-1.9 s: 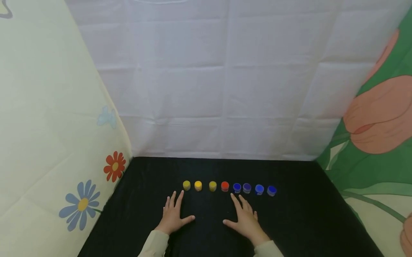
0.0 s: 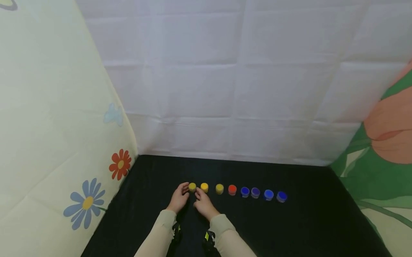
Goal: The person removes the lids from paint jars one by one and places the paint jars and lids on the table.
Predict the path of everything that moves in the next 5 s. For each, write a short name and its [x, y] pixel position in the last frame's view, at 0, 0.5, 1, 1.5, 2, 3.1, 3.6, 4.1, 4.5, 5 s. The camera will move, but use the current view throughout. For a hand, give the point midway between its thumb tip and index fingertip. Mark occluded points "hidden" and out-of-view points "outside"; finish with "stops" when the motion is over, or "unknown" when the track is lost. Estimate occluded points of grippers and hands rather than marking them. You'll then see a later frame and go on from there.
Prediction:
olive-yellow paint jar: [192, 189] [192, 198] [193, 203] stops
olive-yellow jar lid: [192, 186] [192, 193] [193, 199] stops
left hand: [197, 188] [199, 195] [201, 202] stops

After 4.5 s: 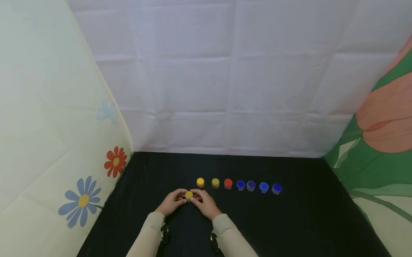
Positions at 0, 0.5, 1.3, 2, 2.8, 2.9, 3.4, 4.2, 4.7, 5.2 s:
olive-yellow jar lid: [189, 194] [189, 194] [189, 194] [189, 195] [189, 195] [189, 195] [189, 194] [193, 191] [199, 198] [195, 204]
right hand: [199, 195] [199, 196] [199, 195] [198, 196] [199, 197] [199, 197] [198, 195] [202, 193] [207, 199] [201, 205]

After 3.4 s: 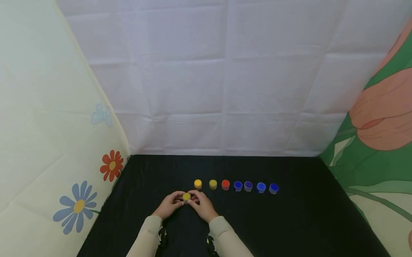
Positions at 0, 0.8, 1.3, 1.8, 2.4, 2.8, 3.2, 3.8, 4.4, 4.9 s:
olive-yellow paint jar: [187, 201] [186, 199] [187, 199] [187, 194] [188, 184] stops
olive-yellow jar lid: [187, 196] [191, 192] [196, 200] [193, 206] [185, 214] stops
left hand: [194, 198] [194, 199] [196, 199] [197, 195] [196, 185] [195, 184] [194, 184] [189, 187] [200, 189] [202, 186]
right hand: [196, 197] [199, 194] [204, 201] [199, 206] [190, 215] [190, 216] [191, 216] [197, 212] [211, 195] [211, 191]

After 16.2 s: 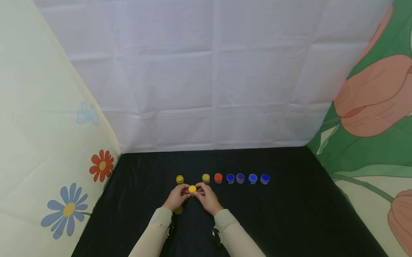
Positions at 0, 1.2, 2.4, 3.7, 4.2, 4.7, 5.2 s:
bright yellow paint jar: [192, 193] [192, 193] [193, 193] [192, 192] [192, 191] [193, 186] [194, 181]
bright yellow jar lid: [192, 188] [192, 188] [193, 188] [193, 188] [199, 188] [198, 201] [194, 209]
left hand: [199, 193] [199, 193] [199, 192] [200, 192] [201, 192] [201, 188] [201, 183]
right hand: [202, 191] [202, 190] [202, 189] [202, 189] [207, 190] [207, 200] [200, 210]

